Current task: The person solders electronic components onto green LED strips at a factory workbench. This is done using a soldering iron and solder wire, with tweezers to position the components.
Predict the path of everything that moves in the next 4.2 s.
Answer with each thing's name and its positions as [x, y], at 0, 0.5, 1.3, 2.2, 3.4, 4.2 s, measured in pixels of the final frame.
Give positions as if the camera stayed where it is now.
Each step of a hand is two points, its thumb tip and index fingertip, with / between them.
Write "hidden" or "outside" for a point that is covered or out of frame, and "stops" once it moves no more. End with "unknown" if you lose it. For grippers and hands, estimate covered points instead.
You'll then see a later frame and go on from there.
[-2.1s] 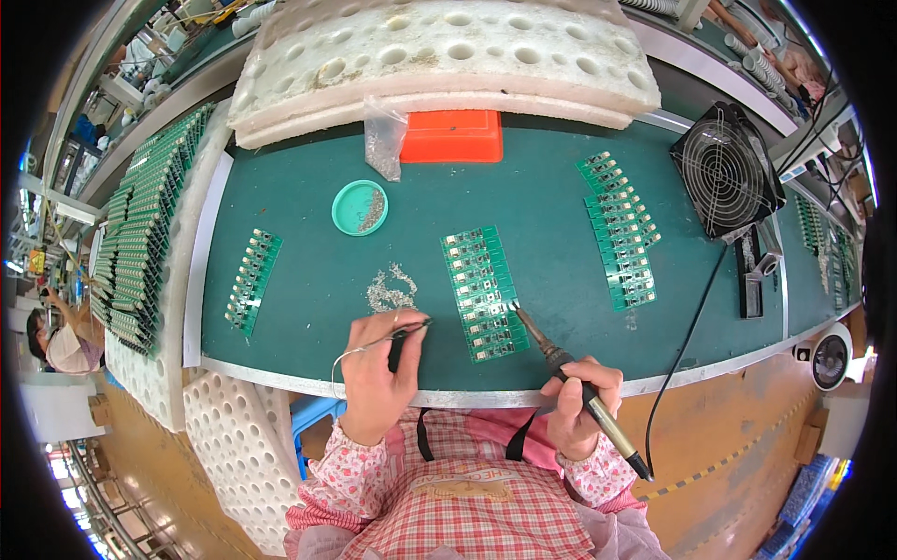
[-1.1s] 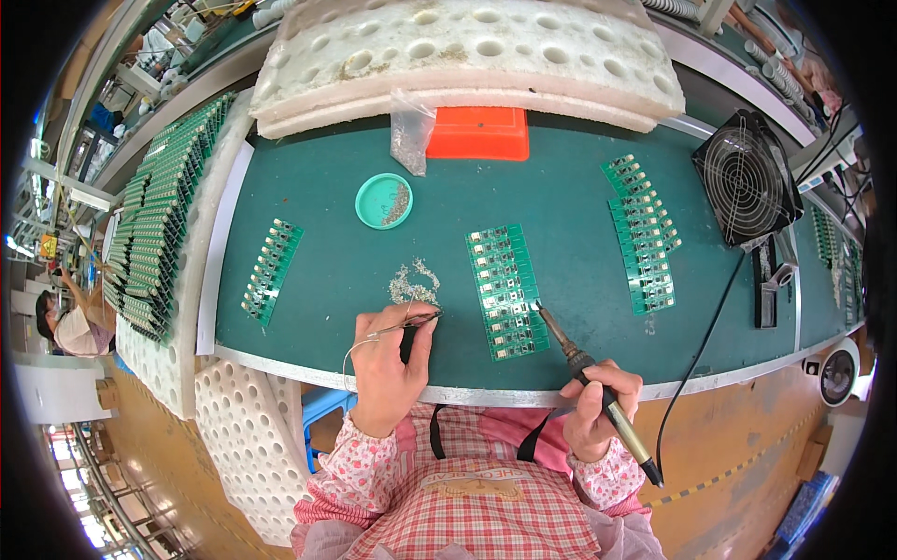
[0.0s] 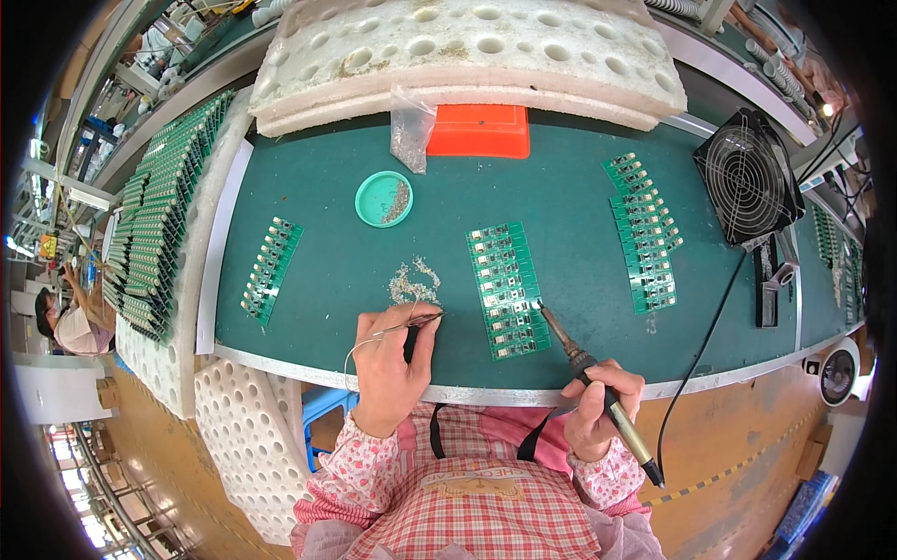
soldering iron: [598, 382] [595, 385] [594, 391] [595, 387] [589, 398] [566, 389]
dark metal tweezers: [416, 322] [432, 331] [466, 349] stops
thin silver solder wire: [364, 343] [378, 350] [415, 361] stops
left hand: [430, 321]/[434, 313] [442, 332]/[447, 324] [478, 348]/[485, 336] [479, 343]/[487, 331] stops
right hand: [586, 382]/[594, 370] [579, 379]/[590, 368] [572, 383]/[587, 373] [582, 384]/[587, 370] [574, 404]/[584, 386] [544, 376]/[556, 372]

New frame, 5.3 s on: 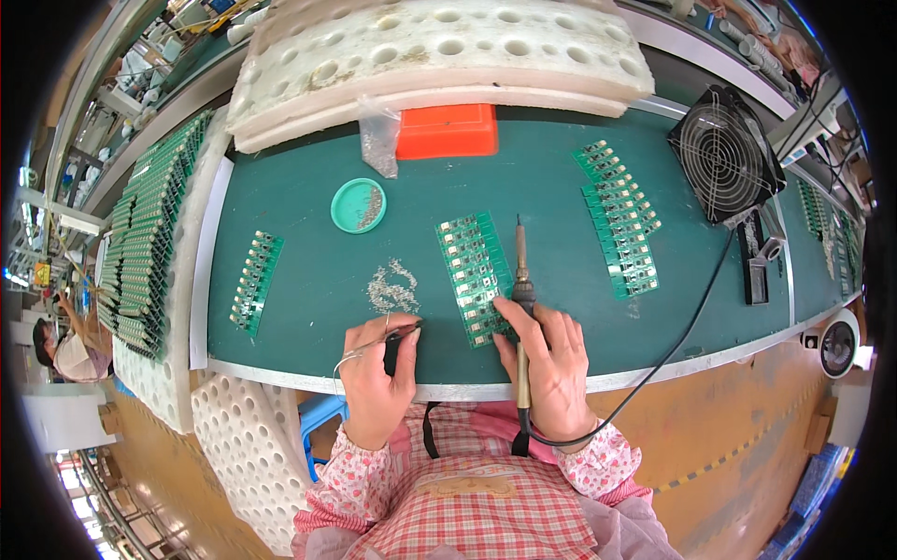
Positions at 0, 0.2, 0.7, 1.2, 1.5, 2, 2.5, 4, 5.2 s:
soldering iron: [524, 325] [524, 318] [540, 325] [539, 325] [539, 325] [547, 331] [561, 347] [564, 386] [556, 374]
dark metal tweezers: [397, 332] [390, 327] [395, 317] [394, 317] [393, 317] [399, 321] [440, 338] stops
thin silver solder wire: [353, 351] [348, 346] [349, 341] [349, 342] [350, 342] [353, 344] [392, 352] stops
left hand: [411, 337]/[409, 329] [405, 330]/[402, 319] [407, 321]/[403, 317] [407, 320]/[406, 312] [408, 317]/[402, 318] [412, 322]/[414, 315] [450, 335]/[455, 327] [457, 338]/[460, 323] [455, 336]/[463, 325]
right hand: [504, 341]/[502, 301] [500, 334]/[501, 292] [513, 339]/[522, 302] [512, 340]/[521, 304] [511, 338]/[519, 303] [519, 340]/[531, 311] [534, 347]/[546, 329] [550, 393]/[556, 369] [540, 362]/[540, 359]

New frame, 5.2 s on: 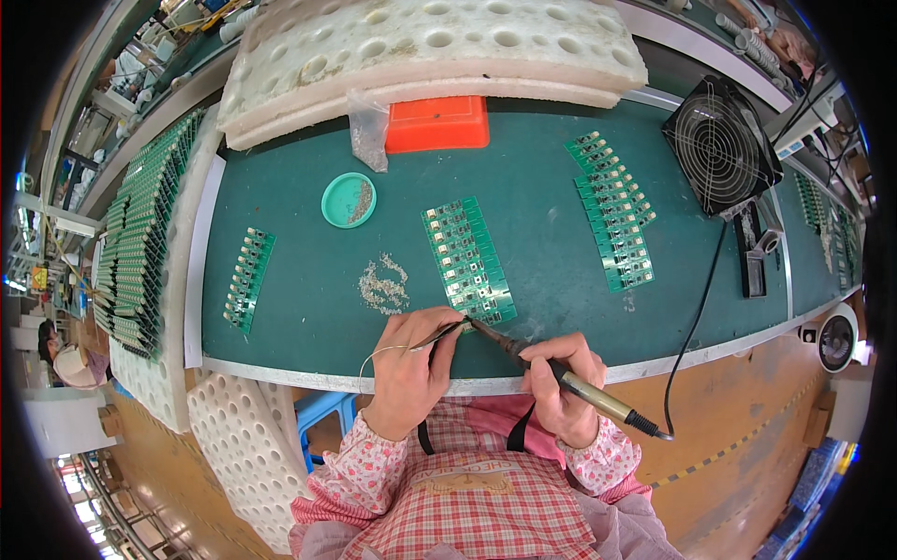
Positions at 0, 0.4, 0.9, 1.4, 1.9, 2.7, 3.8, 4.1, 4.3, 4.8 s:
soldering iron: [551, 368] [544, 372] [570, 373] [578, 363] stops
dark metal tweezers: [437, 333] [437, 334] [438, 331] [377, 321] [383, 316] [392, 321] [392, 323] [392, 322] [418, 333] [433, 347]
thin silver solder wire: [388, 347] [388, 347] [388, 346] [333, 341] [338, 341] [345, 342] [347, 347] [348, 345] [371, 353] [389, 362]
left hand: [448, 330]/[455, 318] [452, 331]/[456, 315] [452, 328]/[455, 318] [393, 325]/[389, 315] [395, 317]/[396, 308] [406, 322]/[402, 314] [403, 321]/[401, 318] [403, 321]/[403, 317] [430, 335]/[433, 327] [444, 344]/[450, 334]
right hand: [534, 356]/[534, 353] [517, 367]/[524, 358] [549, 363]/[552, 356] [569, 357]/[570, 350] [568, 357]/[568, 349] [570, 359]/[570, 350] [568, 358]/[569, 350] stops

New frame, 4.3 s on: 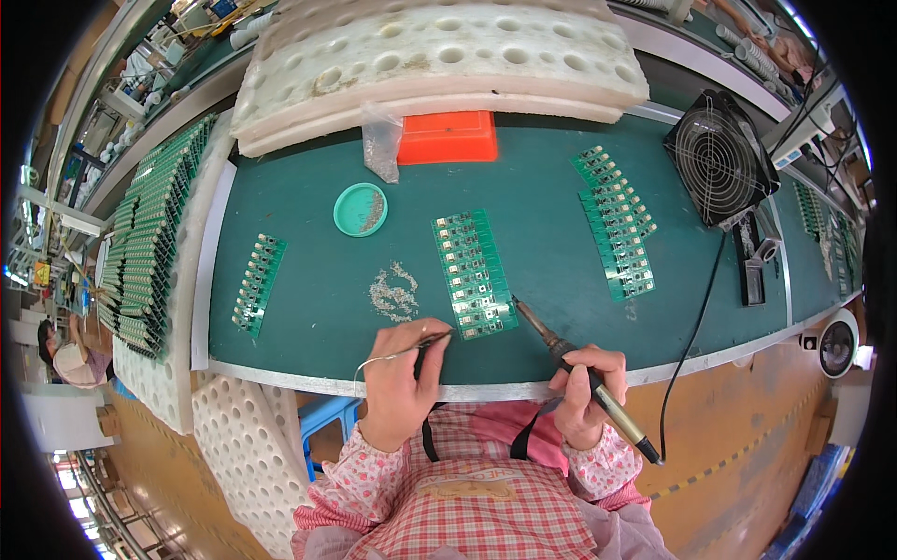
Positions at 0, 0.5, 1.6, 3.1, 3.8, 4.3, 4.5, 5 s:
soldering iron: [580, 371] [581, 373] [580, 375] [548, 402] [541, 404] [563, 393] [564, 372] [534, 294]
dark metal tweezers: [426, 340] [440, 354] [444, 354] [445, 355] [446, 355] [446, 354] [446, 349] [349, 310]
thin silver solder wire: [380, 358] [398, 368] [402, 367] [402, 368] [402, 368] [403, 367] [401, 364] [297, 337]
left hand: [437, 342]/[440, 335] [451, 351]/[457, 341] [456, 351]/[461, 341] [457, 351]/[462, 339] [458, 349]/[464, 337] [459, 349]/[464, 339] [458, 349]/[460, 338] [348, 330]/[340, 319]
right hand: [569, 363]/[571, 356] [565, 366]/[572, 357] [564, 366]/[569, 356] [522, 394]/[531, 389] [518, 394]/[526, 390] [545, 385]/[550, 379] [541, 364]/[549, 351] [486, 322]/[533, 254]

